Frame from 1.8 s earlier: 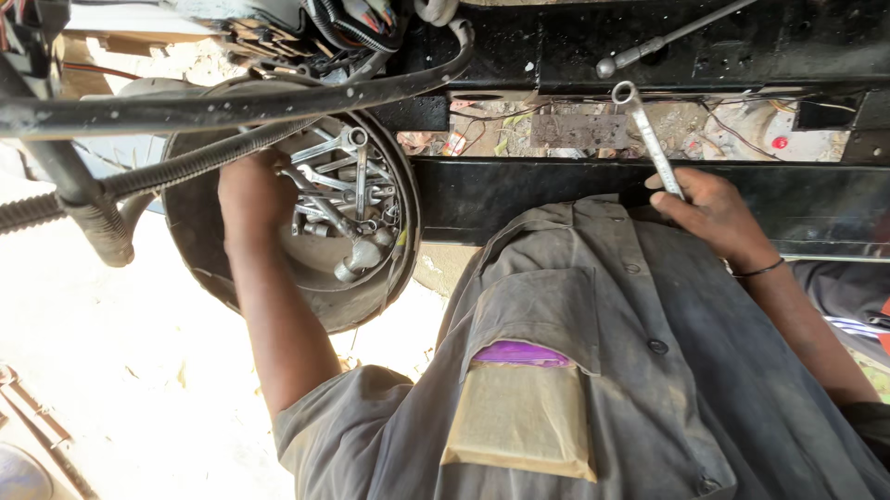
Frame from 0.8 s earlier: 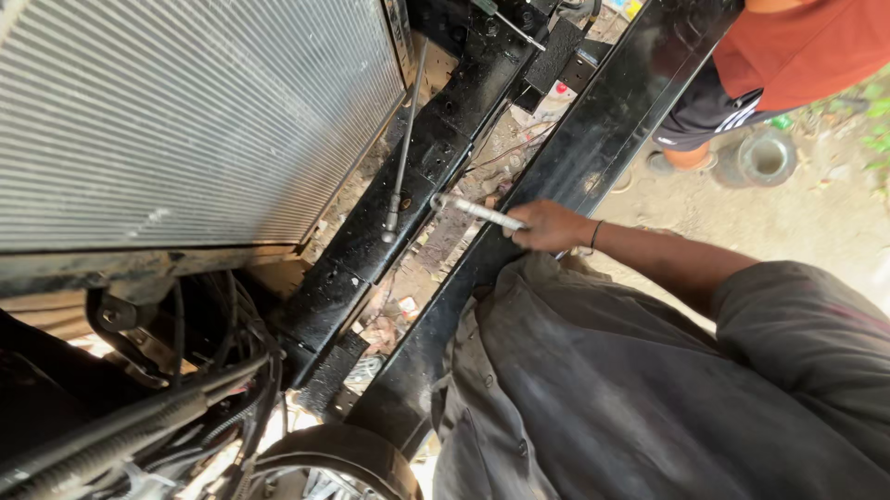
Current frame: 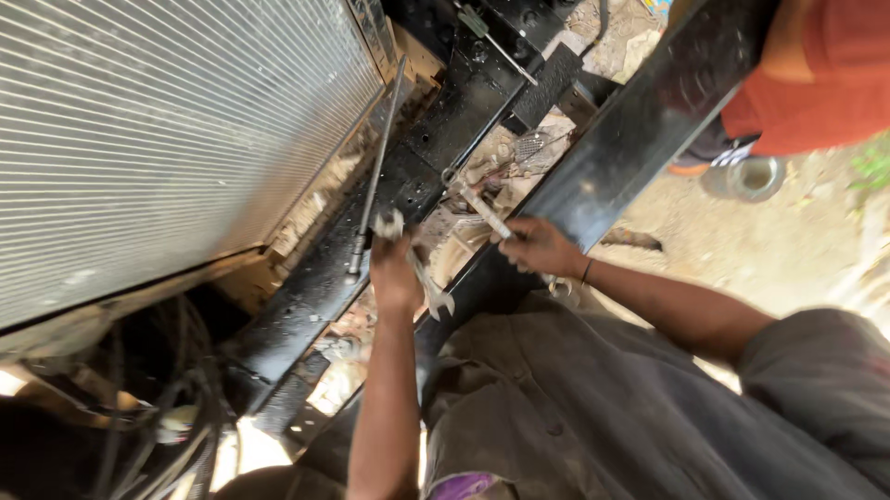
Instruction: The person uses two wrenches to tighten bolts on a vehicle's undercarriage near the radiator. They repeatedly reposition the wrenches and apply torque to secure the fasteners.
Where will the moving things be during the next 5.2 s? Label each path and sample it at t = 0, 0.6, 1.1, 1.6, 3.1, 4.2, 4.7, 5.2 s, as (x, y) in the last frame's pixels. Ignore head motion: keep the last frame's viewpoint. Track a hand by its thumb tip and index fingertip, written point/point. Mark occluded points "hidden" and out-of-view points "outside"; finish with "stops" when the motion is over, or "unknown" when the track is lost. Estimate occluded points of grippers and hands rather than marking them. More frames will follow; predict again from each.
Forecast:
long double-ended ring wrench: (502, 229) (513, 238) (518, 211) (503, 13) outside outside outside outside
silver open-end wrench: (416, 264) (456, 25) outside outside outside outside outside outside
left hand: (410, 232)/(410, 230) outside outside outside outside outside outside outside
right hand: (501, 245)/(494, 240) (508, 257)/(504, 242) (522, 225)/(524, 223) (510, 25)/(500, 12) outside outside outside outside

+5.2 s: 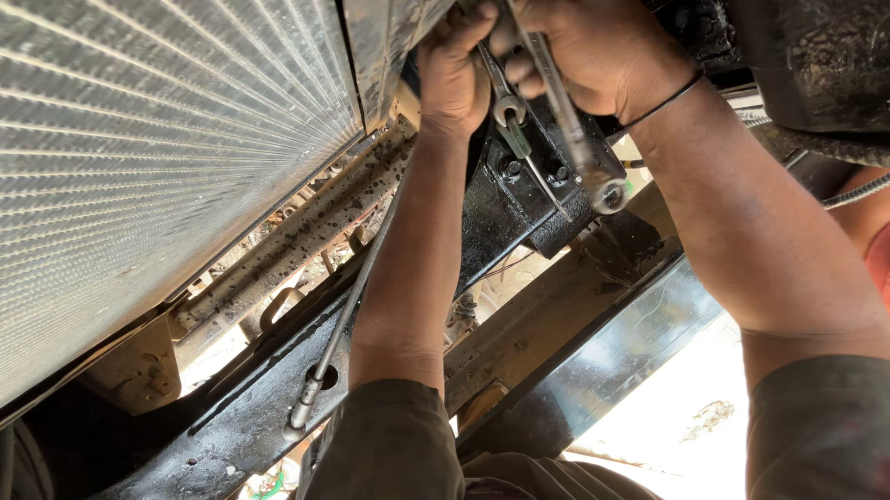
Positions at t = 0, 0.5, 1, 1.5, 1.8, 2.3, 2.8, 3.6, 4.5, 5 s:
long double-ended ring wrench: (548, 72) (518, 110) (539, 91) (575, 72) (580, 63) (527, 106) (581, 67) (512, 117) (493, 112) (586, 66)
left hand: (485, 18)/(484, 17) (488, 2)/outside outside outside/(481, 0) (484, 1)/(482, 0) (481, 4)/(478, 2) outside outside/(490, 8) outside outside
right hand: outside/(498, 27) (515, 12)/(501, 24) outside/(497, 19) (513, 9)/(523, 40) outside/(530, 37) (510, 3)/(496, 26) outside/(519, 20) (502, 1)/(483, 24) outside/(472, 23) outside/(518, 15)

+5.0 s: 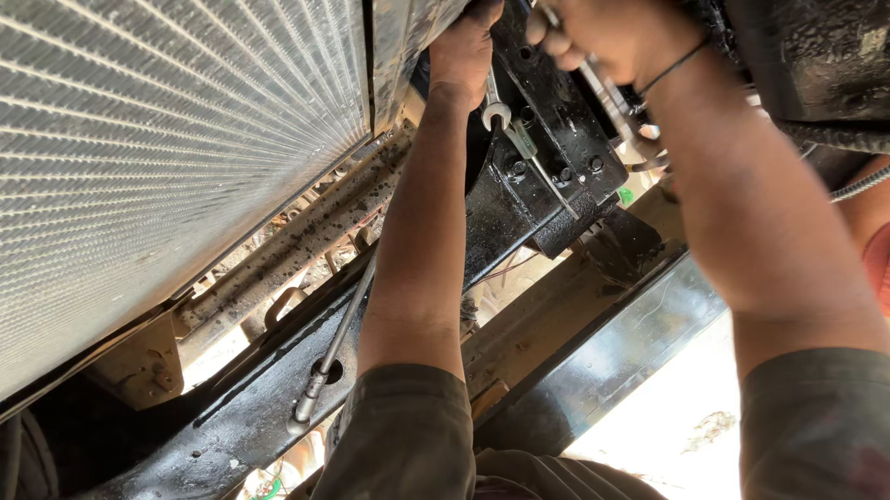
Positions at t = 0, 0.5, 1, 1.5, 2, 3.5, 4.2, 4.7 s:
long double-ended ring wrench: (590, 67) (602, 54) (467, 114) (579, 74) (490, 117) (524, 99) (575, 71) (545, 103)
left hand: (493, 5)/outside (497, 4)/outside (488, 22)/(493, 22) (494, 5)/(491, 24) (491, 9)/(493, 23) (489, 16)/(492, 21) (491, 9)/(488, 16) (492, 11)/(487, 12)
right hand: outside/(525, 17) outside outside/(465, 19) outside/(516, 21) (486, 10)/(481, 22) (499, 1)/(496, 25) outside/(502, 22) (505, 37)/(507, 46)

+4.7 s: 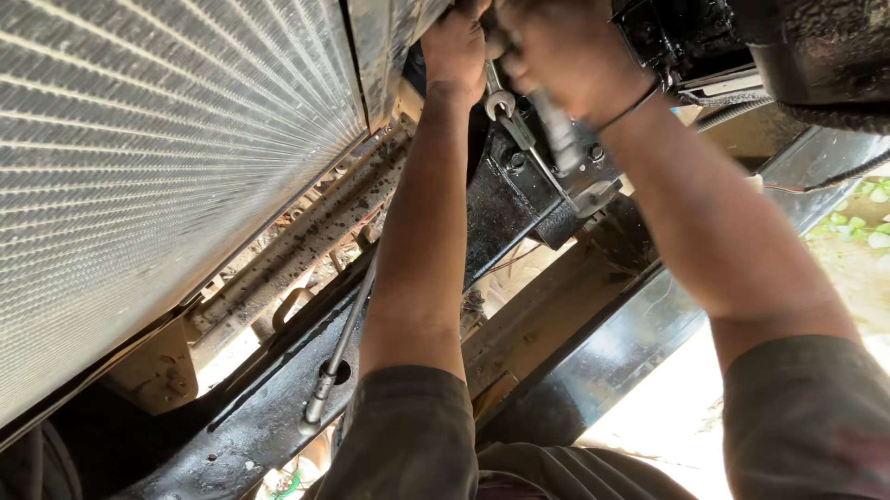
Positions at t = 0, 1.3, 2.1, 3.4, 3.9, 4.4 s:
long double-ended ring wrench: (542, 94) (464, 110) (567, 68) (502, 117) (547, 89) (542, 99)
left hand: (484, 0)/(480, 1) (479, 6)/(480, 10) (482, 0)/(478, 2) (473, 9)/(471, 3) (474, 17)/(476, 28) (474, 14)/(476, 28)
right hand: (497, 28)/(500, 38) (451, 3)/(456, 16) outside/(492, 19) (480, 33)/(484, 43) (486, 3)/(487, 25) (507, 11)/(502, 37)

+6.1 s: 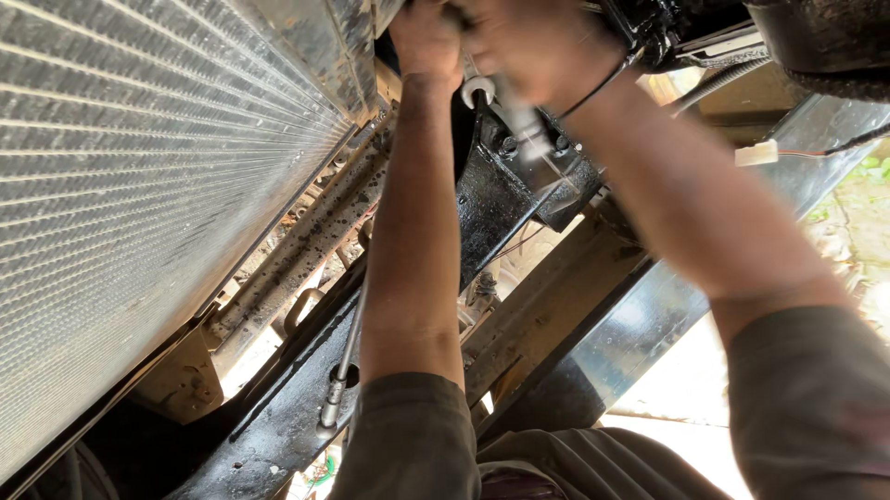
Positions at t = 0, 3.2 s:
long double-ended ring wrench: (509, 90) (553, 46)
right hand: (461, 16)/(465, 33) outside/(490, 16)

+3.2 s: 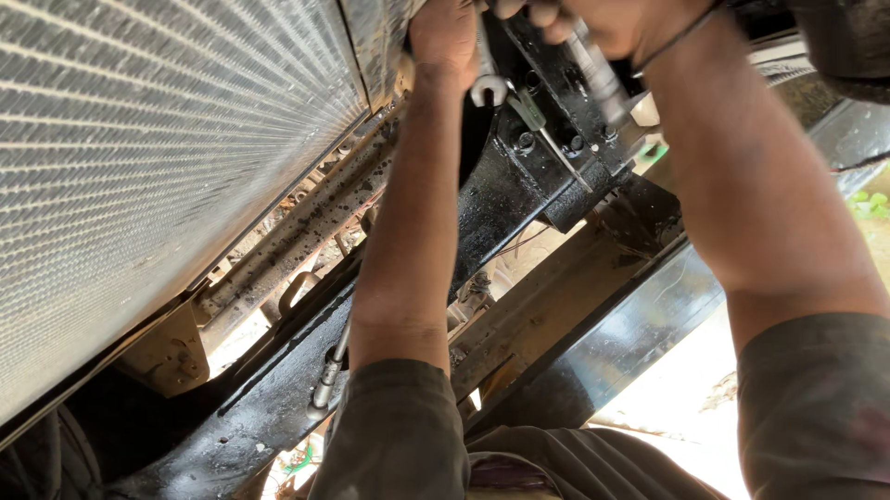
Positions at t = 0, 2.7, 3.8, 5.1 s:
long double-ended ring wrench: (581, 44) (534, 70) (626, 26) (579, 46)
left hand: outside outside/(485, 3) outside/(485, 6) outside/(491, 11)
right hand: outside/(522, 8) outside outside/(585, 23) outside/(540, 39)

